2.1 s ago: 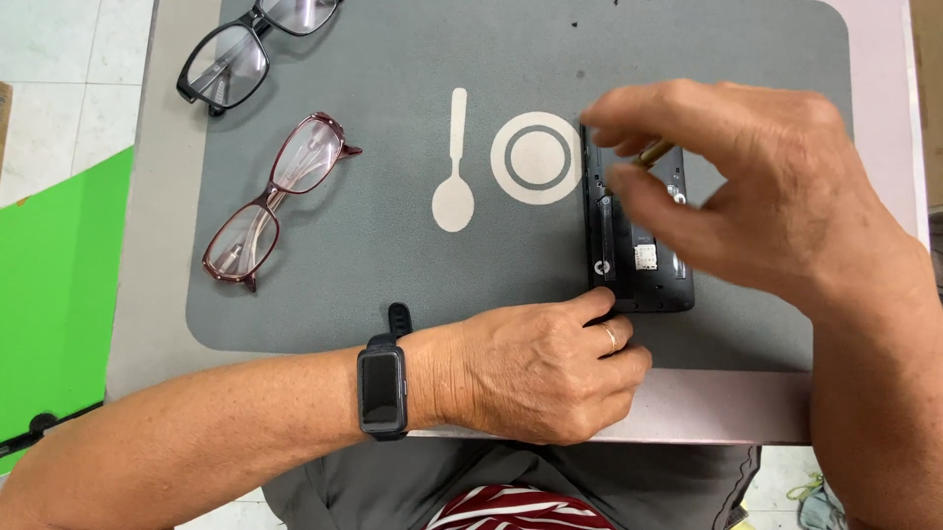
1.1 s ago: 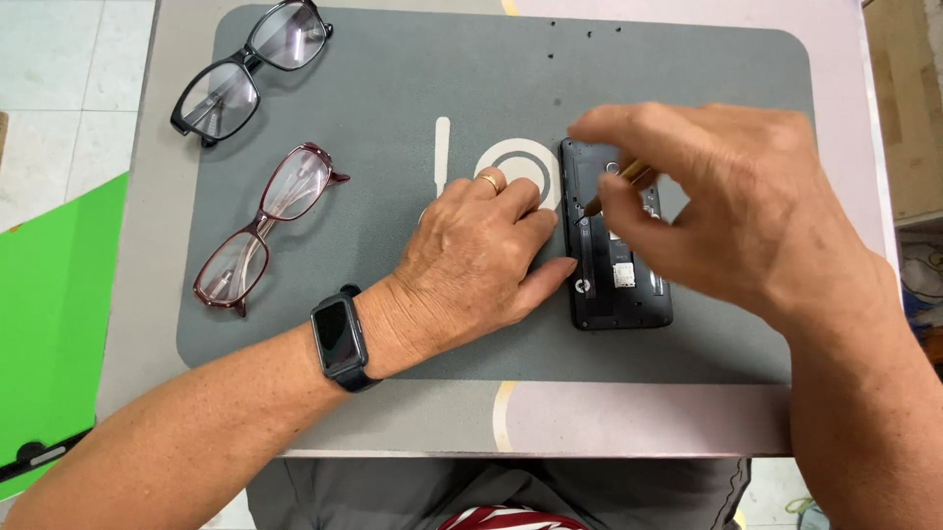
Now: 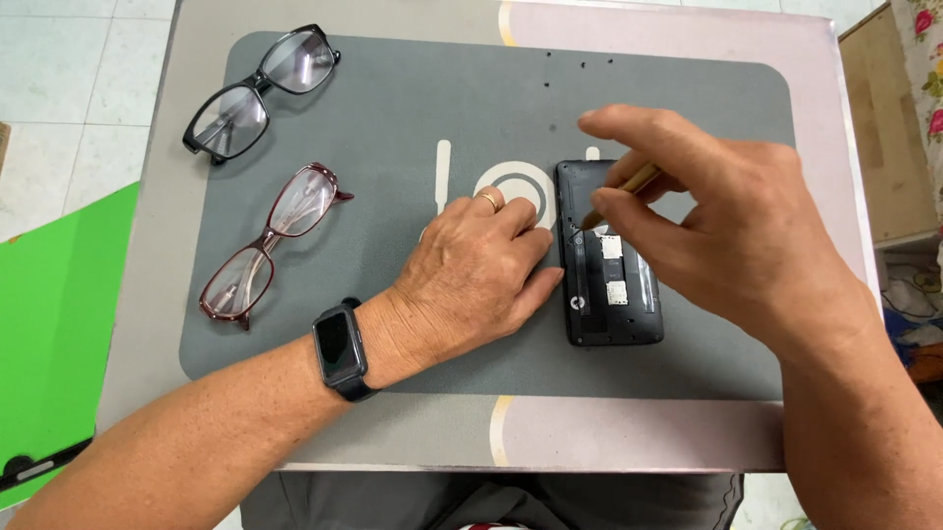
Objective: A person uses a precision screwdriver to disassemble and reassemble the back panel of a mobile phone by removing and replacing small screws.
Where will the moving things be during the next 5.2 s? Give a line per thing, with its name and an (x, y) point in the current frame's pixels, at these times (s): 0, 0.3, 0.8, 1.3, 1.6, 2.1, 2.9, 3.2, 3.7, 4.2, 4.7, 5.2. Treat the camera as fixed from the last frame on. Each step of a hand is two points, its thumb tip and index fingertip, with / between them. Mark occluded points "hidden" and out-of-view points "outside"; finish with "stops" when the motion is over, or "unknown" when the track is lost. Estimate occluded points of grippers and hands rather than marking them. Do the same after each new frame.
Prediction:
gold precision screwdriver: (634, 184) (635, 176) (625, 178) (701, 77) (747, 65) (757, 63) (778, 72) (812, 241) (686, 358) (669, 361) (626, 331) (627, 339)
tiny black screw: hidden (571, 223) (552, 221) (547, 104) (547, 104) (547, 104) (547, 104) (547, 104) hidden hidden hidden hidden
left hand: (558, 267)/(522, 258) (556, 254)/(541, 216) (544, 224)/(544, 225) (522, 222)/(505, 238) (547, 223)/(547, 226) (526, 119)/(510, 132) (532, 95)/(514, 121) (498, 168)/(495, 191) (555, 268)/(559, 216) (560, 275)/(564, 220) (558, 276)/(567, 246) (554, 270)/(557, 250)
right hand: (610, 193)/(591, 128) (614, 174)/(608, 102) (598, 177)/(608, 97) (719, 54)/(727, 69) (758, 39)/(789, 10) (771, 41)/(792, 46) (795, 49)/(815, 62) (834, 198)/(880, 164) (674, 316)/(729, 313) (667, 323)/(699, 321) (615, 317)/(591, 288) (622, 308)/(600, 289)

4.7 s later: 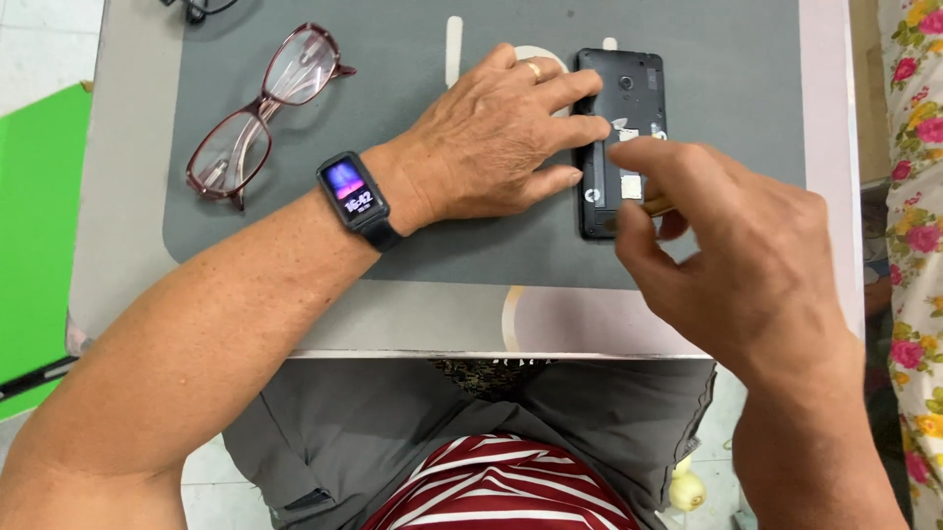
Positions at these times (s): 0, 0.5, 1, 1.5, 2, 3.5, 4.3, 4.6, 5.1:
gold precision screwdriver: (659, 206) (663, 209) (658, 210) (670, 212) (657, 213) (668, 221) (637, 225) (637, 226) (660, 223)
right hand: (645, 195)/(628, 160) (658, 180)/(641, 156) (645, 195)/(621, 164) (630, 175)/(636, 166) (658, 199)/(621, 162) (643, 196)/(636, 168) (662, 178)/(638, 168) (656, 195)/(629, 182) (659, 205)/(635, 171)

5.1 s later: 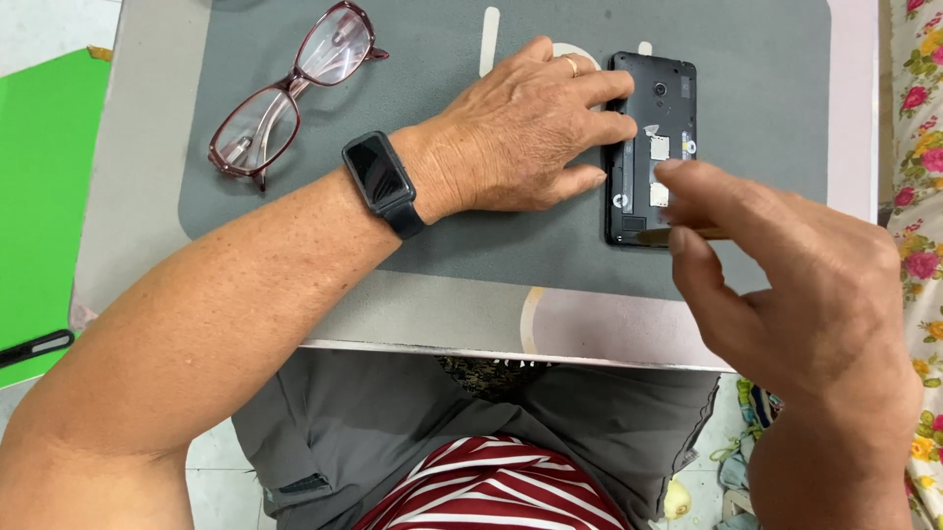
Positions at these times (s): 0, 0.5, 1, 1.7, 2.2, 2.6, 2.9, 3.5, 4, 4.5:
gold precision screwdriver: (693, 234) (708, 230) (702, 221) (706, 227) (669, 236) (718, 231) (720, 245) (716, 229) (707, 228) (708, 226)
left hand: (599, 168)/(604, 142) (597, 169)/(601, 144) (597, 168)/(606, 142) (596, 177)/(628, 151) (601, 172)/(634, 172) (609, 173)/(639, 172) (612, 166)/(621, 172) stops
right hand: (692, 215)/(672, 180) (663, 195)/(674, 170) (700, 198)/(683, 155) (680, 202)/(677, 166) (706, 183)/(683, 184) (706, 207)/(674, 177) (705, 207)/(665, 180) (704, 204)/(674, 170) (682, 209)/(678, 155) (672, 209)/(672, 160)

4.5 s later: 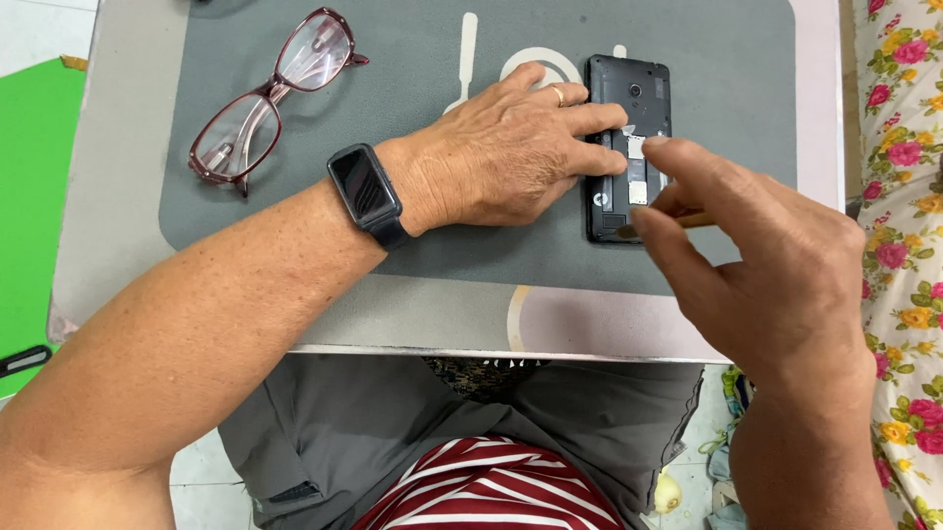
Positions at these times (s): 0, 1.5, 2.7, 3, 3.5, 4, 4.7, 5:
right hand: (651, 205)/(649, 158) (676, 208)/(659, 157) (674, 204)/(659, 156) (672, 202)/(654, 156) (650, 188)/(664, 158) (649, 197)/(648, 158) (659, 195)/(651, 152) (650, 183)/(669, 159)

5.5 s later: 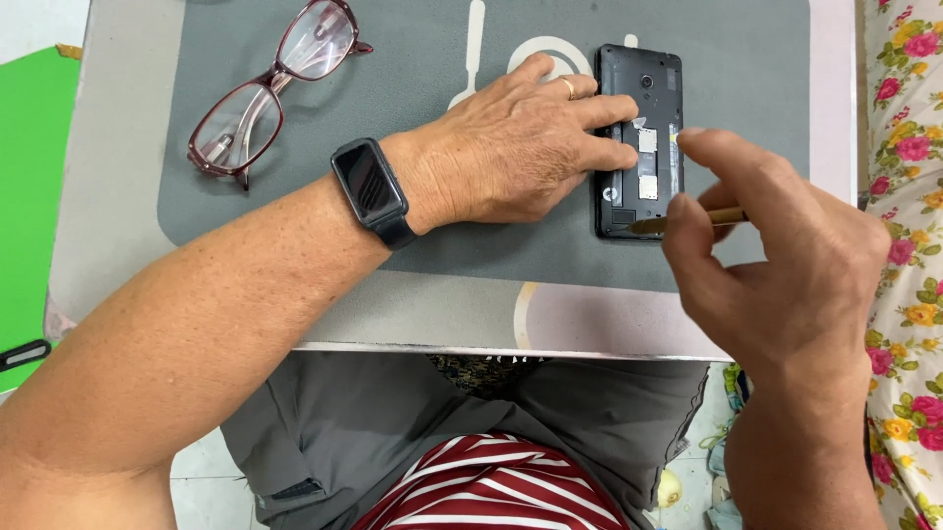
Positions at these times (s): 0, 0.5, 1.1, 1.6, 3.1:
right hand: (692, 188)/(688, 148) (685, 180)/(682, 156) (711, 194)/(683, 153) (672, 178)/(681, 145) (679, 194)/(675, 166)

